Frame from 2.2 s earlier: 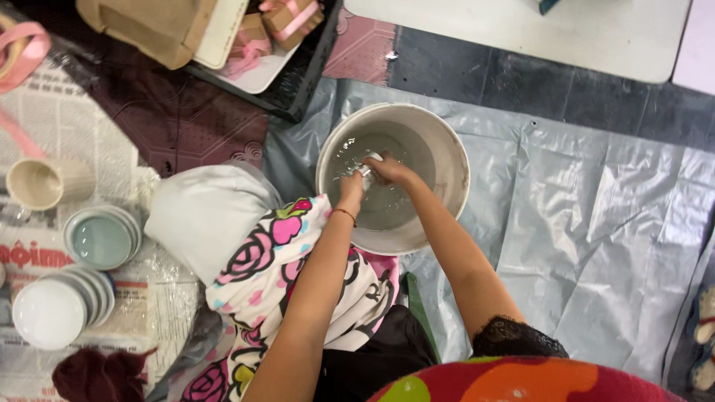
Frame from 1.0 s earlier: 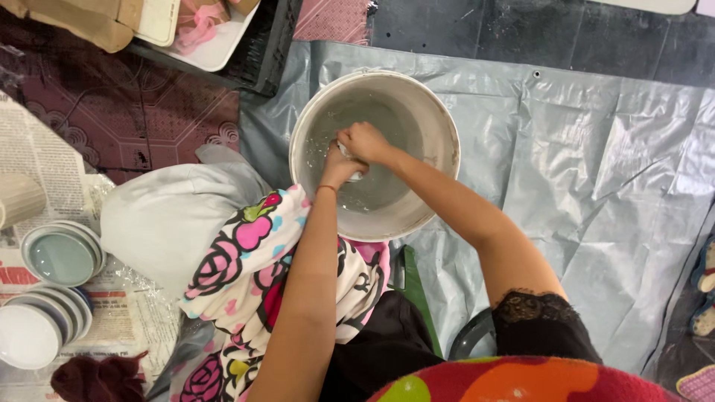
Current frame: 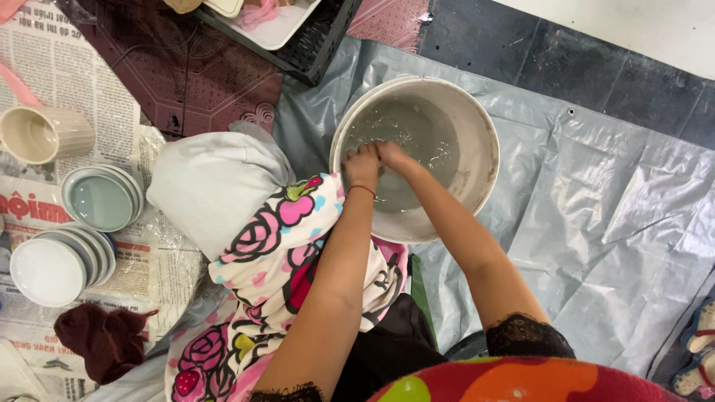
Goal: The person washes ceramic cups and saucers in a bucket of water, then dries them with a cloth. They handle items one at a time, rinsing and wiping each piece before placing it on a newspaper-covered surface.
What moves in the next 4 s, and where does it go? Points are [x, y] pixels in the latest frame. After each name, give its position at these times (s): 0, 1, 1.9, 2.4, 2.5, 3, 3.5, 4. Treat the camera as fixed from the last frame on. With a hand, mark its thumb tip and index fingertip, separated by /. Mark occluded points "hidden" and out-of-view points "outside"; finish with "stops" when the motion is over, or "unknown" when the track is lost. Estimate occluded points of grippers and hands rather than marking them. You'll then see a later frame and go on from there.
white patterned ceramic cup: [384, 158] [398, 154] [398, 139] [389, 136] [387, 136] [378, 133] [387, 136] [395, 138]
left hand: [373, 168]/[367, 146] [394, 173]/[387, 138] [404, 165]/[384, 128] [377, 164]/[368, 145] [378, 162]/[371, 149] [376, 147]/[363, 137] [380, 151]/[367, 145] [397, 154]/[386, 144]
right hand: [369, 146]/[368, 148] [391, 138]/[398, 143] [398, 153]/[394, 151] [394, 160]/[392, 145] [392, 159]/[383, 141] [397, 143]/[392, 131] [393, 151]/[376, 129] [401, 155]/[404, 159]

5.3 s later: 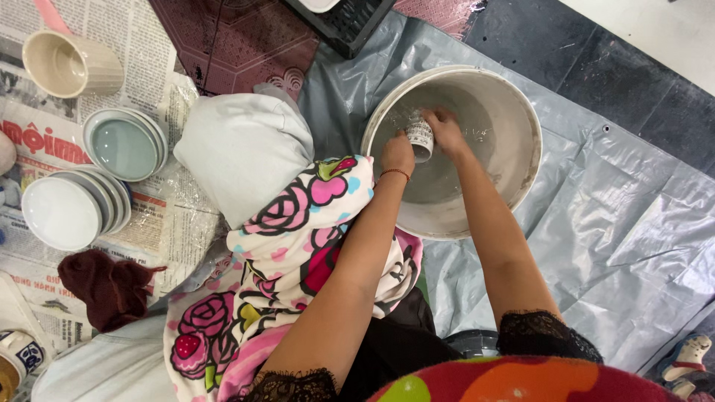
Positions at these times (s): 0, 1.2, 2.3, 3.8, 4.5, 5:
white patterned ceramic cup: [419, 138] [449, 119] [491, 178] outside outside [104, 351]
dark maroon cloth: [107, 287] [107, 287] [107, 287] [115, 332] [185, 298] [156, 302]
left hand: [403, 143]/[400, 135] [415, 127]/[411, 119] [467, 182]/[479, 156] [73, 364]/[66, 336] [132, 330]/[131, 302] [121, 330]/[117, 300]
right hand: [425, 113]/[423, 116] [425, 134]/[473, 94] [522, 174]/[493, 159] outside outside outside/[24, 378]

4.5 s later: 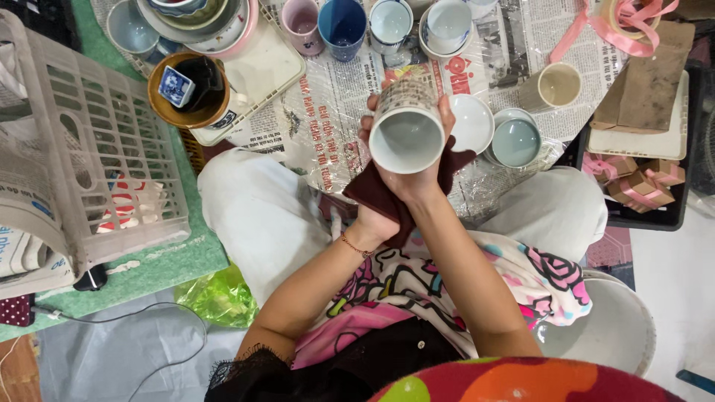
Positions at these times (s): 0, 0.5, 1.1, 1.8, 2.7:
white patterned ceramic cup: [407, 125] [398, 163] hidden hidden hidden
dark maroon cloth: [400, 192] [372, 170] [399, 161] [390, 169] [379, 183]
left hand: [378, 169]/[406, 157] [368, 160]/[393, 145] [401, 212]/[422, 173] [405, 195]/[370, 156] [399, 204]/[354, 163]
right hand: [451, 98]/[386, 85] [434, 139]/[402, 123] [415, 170]/[404, 150] [430, 165]/[406, 145] [413, 167]/[390, 165]

